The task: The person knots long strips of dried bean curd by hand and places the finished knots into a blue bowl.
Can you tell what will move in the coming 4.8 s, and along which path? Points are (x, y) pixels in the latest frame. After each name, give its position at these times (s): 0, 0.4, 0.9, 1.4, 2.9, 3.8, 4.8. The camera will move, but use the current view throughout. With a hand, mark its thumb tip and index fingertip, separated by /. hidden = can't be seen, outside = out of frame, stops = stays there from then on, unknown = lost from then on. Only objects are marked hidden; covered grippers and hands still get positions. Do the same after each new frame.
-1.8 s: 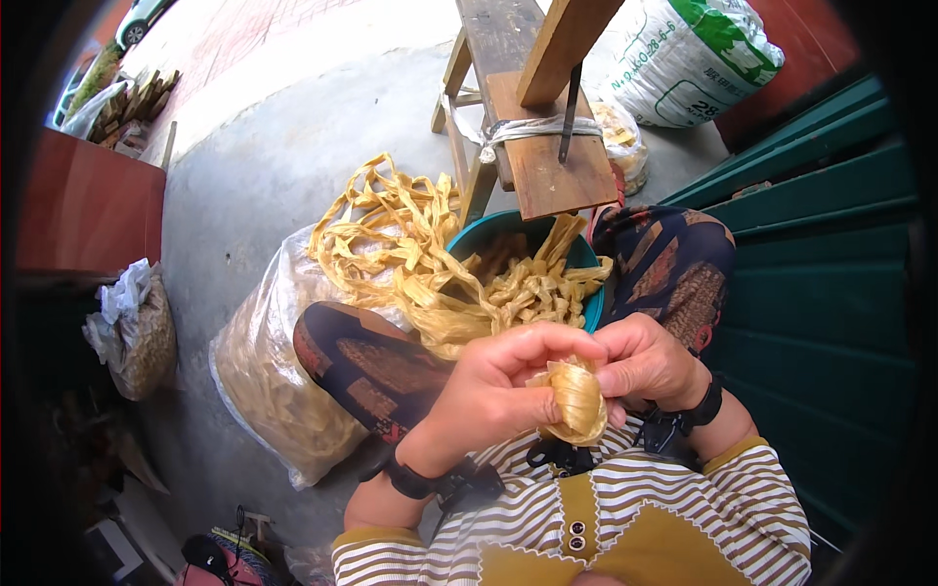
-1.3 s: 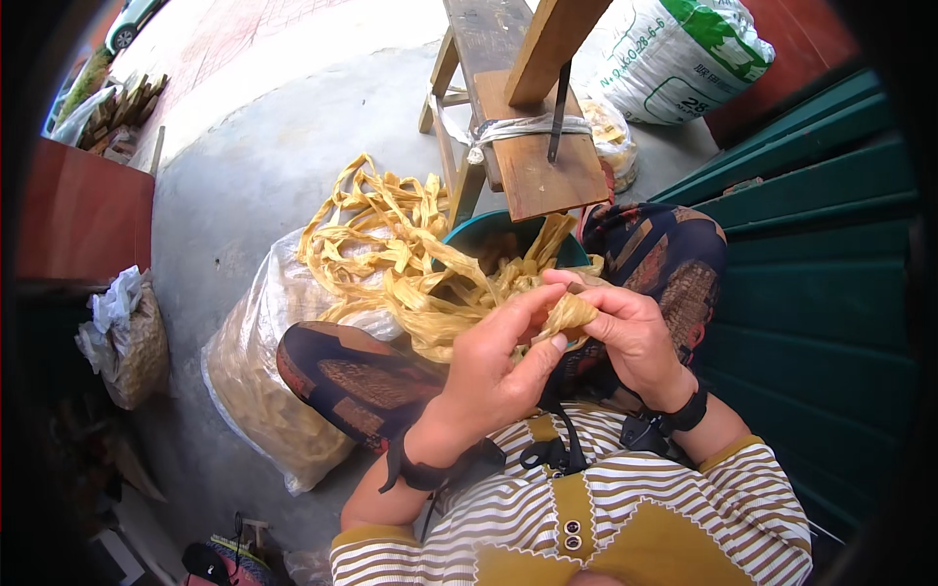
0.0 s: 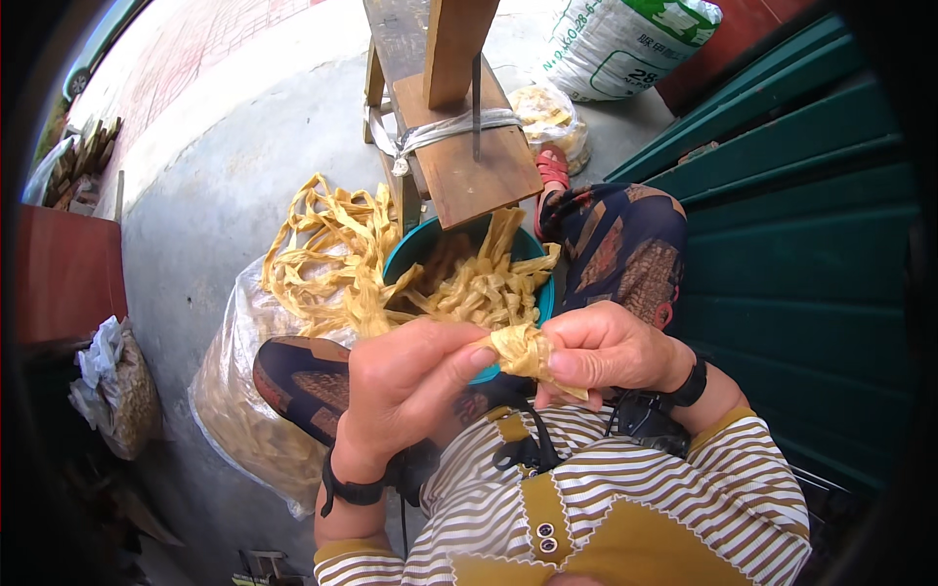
long dried bean curd strip: (520, 352) (512, 357) (486, 320) (487, 143) (504, 283) (470, 260) (571, 379)
left hand: (486, 350)/(482, 330) (455, 351)/(449, 341) (471, 330)/(464, 318) (454, 152)/(438, 160) (500, 305)/(502, 278) (486, 288)/(495, 295) (495, 389)/(509, 366)
right hand: (548, 359)/(548, 389) (591, 366)/(589, 424) (507, 335)/(523, 366) (516, 153)/(520, 149) (543, 298)/(531, 278) (540, 271)/(530, 266) (530, 352)/(536, 421)

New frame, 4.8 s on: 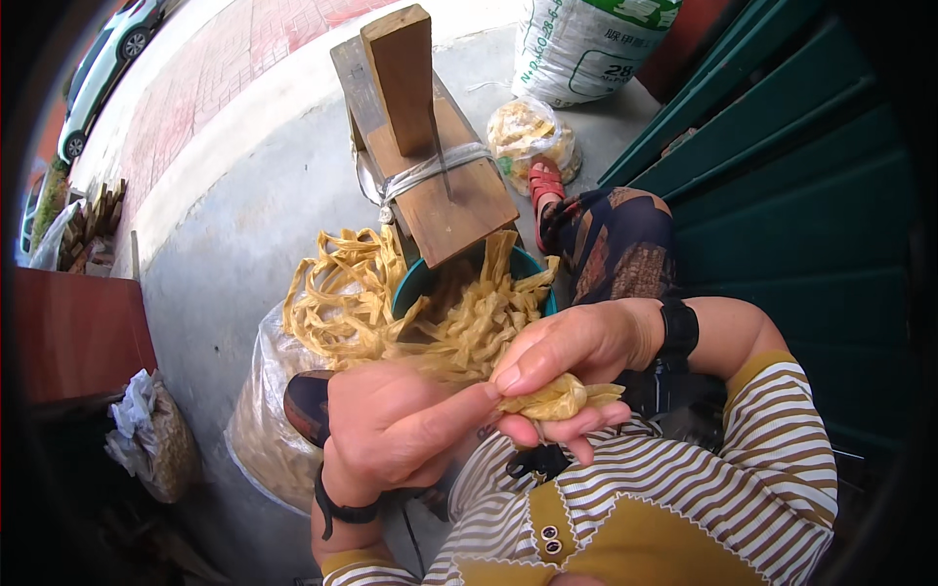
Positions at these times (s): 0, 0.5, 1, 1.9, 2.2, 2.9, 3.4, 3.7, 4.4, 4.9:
long dried bean curd strip: (545, 397) (470, 313) (445, 185) (499, 290) (506, 390) (451, 326) (469, 356) (475, 341) (480, 363) (521, 427)
left hand: (479, 412)/(484, 392) (445, 336)/(437, 321) (426, 198)/(421, 209) (443, 383)/(458, 365) (446, 373)/(459, 352) (461, 339)/(452, 315) (449, 347)/(428, 308) (475, 359)/(493, 348) (446, 383)/(445, 363) (487, 445)/(469, 439)
right hand: (503, 378)/(518, 438) (507, 301)/(521, 343) (476, 190)/(487, 184) (548, 236)/(509, 260) (536, 376)/(508, 368) (493, 355)/(474, 315) (502, 357)/(456, 354) (502, 356)/(461, 347) (530, 337)/(518, 377) (506, 416)/(534, 456)

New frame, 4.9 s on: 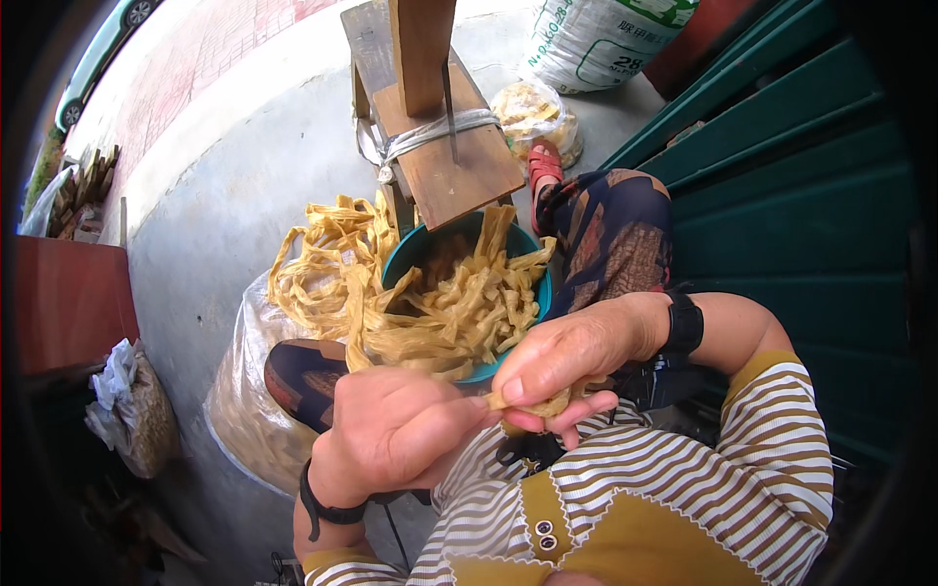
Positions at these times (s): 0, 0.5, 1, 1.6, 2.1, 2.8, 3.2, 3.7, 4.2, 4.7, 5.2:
long dried bean curd strip: (520, 403) (490, 330) (460, 184) (455, 182) (588, 360) (468, 286) (489, 318) (498, 340) (479, 327) (459, 201) (405, 168)
left hand: (481, 422)/(465, 413) (446, 343)/(441, 327) (432, 195)/(425, 207) (436, 205)/(439, 212) (530, 369)/(535, 329) (464, 304)/(454, 282) (456, 305)/(464, 284) (450, 346)/(451, 316) (465, 349)/(452, 325) (428, 222)/(423, 218) (397, 180)/(391, 193)
right hand: (505, 390)/(532, 436) (489, 292)/(480, 356) (494, 179)/(507, 193) (468, 188)/(462, 182) (722, 284)/(651, 297) (490, 324)/(479, 282) (514, 333)/(469, 333) (545, 310)/(545, 351) (487, 341)/(475, 341) (503, 192)/(508, 201) (494, 172)/(506, 162)

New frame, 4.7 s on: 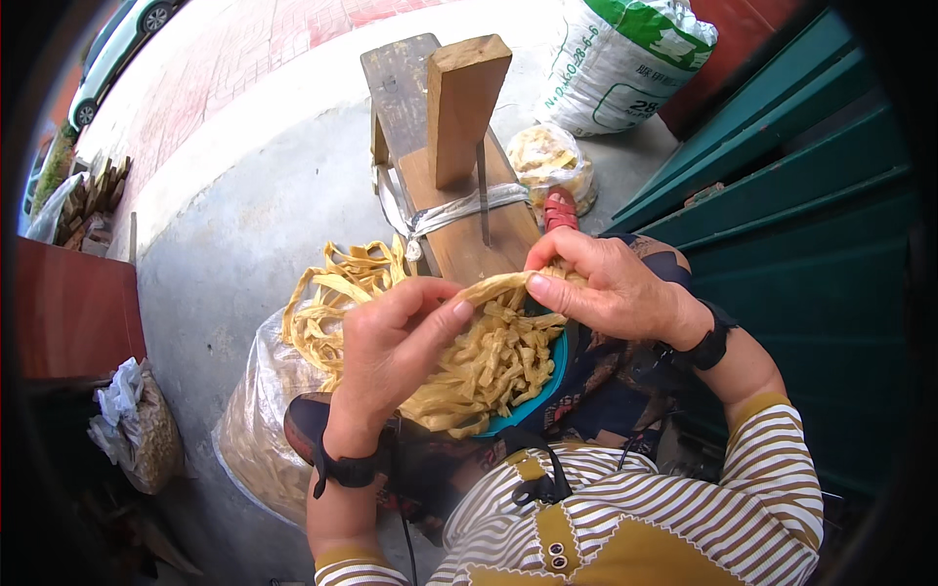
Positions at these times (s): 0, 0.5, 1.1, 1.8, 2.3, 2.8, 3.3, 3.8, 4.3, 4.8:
long dried bean curd strip: (494, 286) (439, 244) (700, 408) (499, 371) (532, 389) (513, 411) (511, 401) (502, 414) (508, 422) (509, 411)
left hand: (464, 306)/(457, 300) (431, 257)/(424, 267) (614, 483)/(558, 371) (509, 384)/(500, 367) (501, 385)/(513, 348) (494, 419)/(487, 381) (491, 404)/(511, 360) (459, 442)/(452, 407) (495, 441)/(486, 421) (492, 427)/(481, 421)
right hand: (538, 282)/(541, 285) (528, 256)/(539, 243) (836, 390)/(795, 361) (549, 388)/(523, 356) (549, 384)/(514, 394) (625, 356)/(620, 393) (536, 418)/(520, 418) (561, 416)/(555, 427) (515, 424)/(498, 428) (539, 398)/(563, 437)

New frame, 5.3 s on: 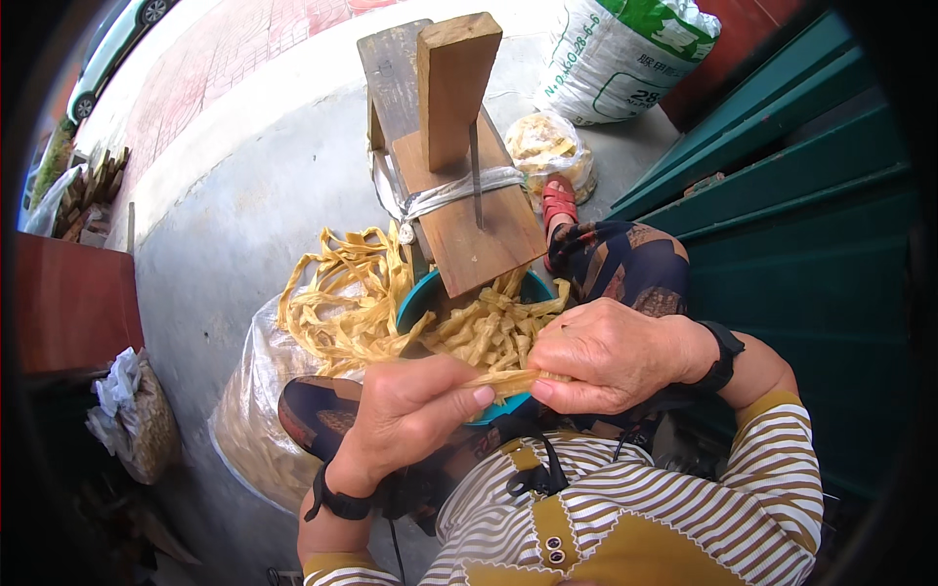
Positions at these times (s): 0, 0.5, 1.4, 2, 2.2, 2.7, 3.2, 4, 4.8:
long dried bean curd strip: (507, 382) (489, 204) (500, 457) (477, 366) (484, 373) (485, 356) (511, 406) (527, 390) (520, 458)
left hand: (484, 385)/(478, 378) (454, 208)/(437, 222) (475, 384)/(479, 354) (470, 378)/(468, 365) (483, 388)/(484, 365) (470, 392)/(451, 400) (487, 398)/(506, 377) (479, 411)/(481, 396) (494, 466)/(489, 463)
right hand: (537, 383)/(542, 365) (521, 197)/(529, 194) (558, 432)/(542, 420) (516, 376)/(510, 340) (514, 389)/(514, 349) (517, 367)/(485, 340) (538, 394)/(469, 359) (584, 371)/(551, 399) (550, 457)/(571, 476)

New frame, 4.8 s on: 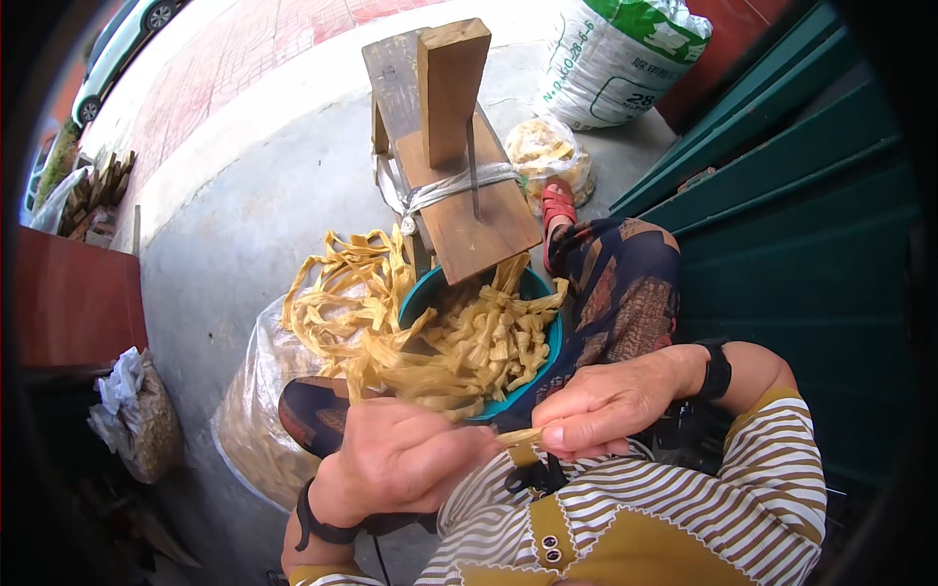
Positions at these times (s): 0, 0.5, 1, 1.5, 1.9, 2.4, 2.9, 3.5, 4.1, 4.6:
long dried bean curd strip: (517, 437) (490, 193) (500, 251) (529, 311) (497, 459) (505, 404) (494, 350) (495, 346) (539, 407) (501, 424)
left hand: (492, 445)/(486, 440) (453, 205)/(438, 211) (471, 316)/(475, 292) (476, 402)/(496, 383) (484, 392)/(483, 368) (513, 408)/(503, 357) (474, 347)/(464, 317) (509, 381)/(507, 346) (497, 424)/(494, 410) (469, 445)/(452, 425)
right hand: (547, 436)/(569, 458) (517, 206)/(522, 197) (541, 211)/(519, 231) (580, 239)/(538, 259) (534, 464)/(500, 442) (515, 361)/(499, 382) (523, 351)/(476, 339) (534, 360)/(520, 380) (531, 385)/(510, 432) (526, 410)/(553, 449)

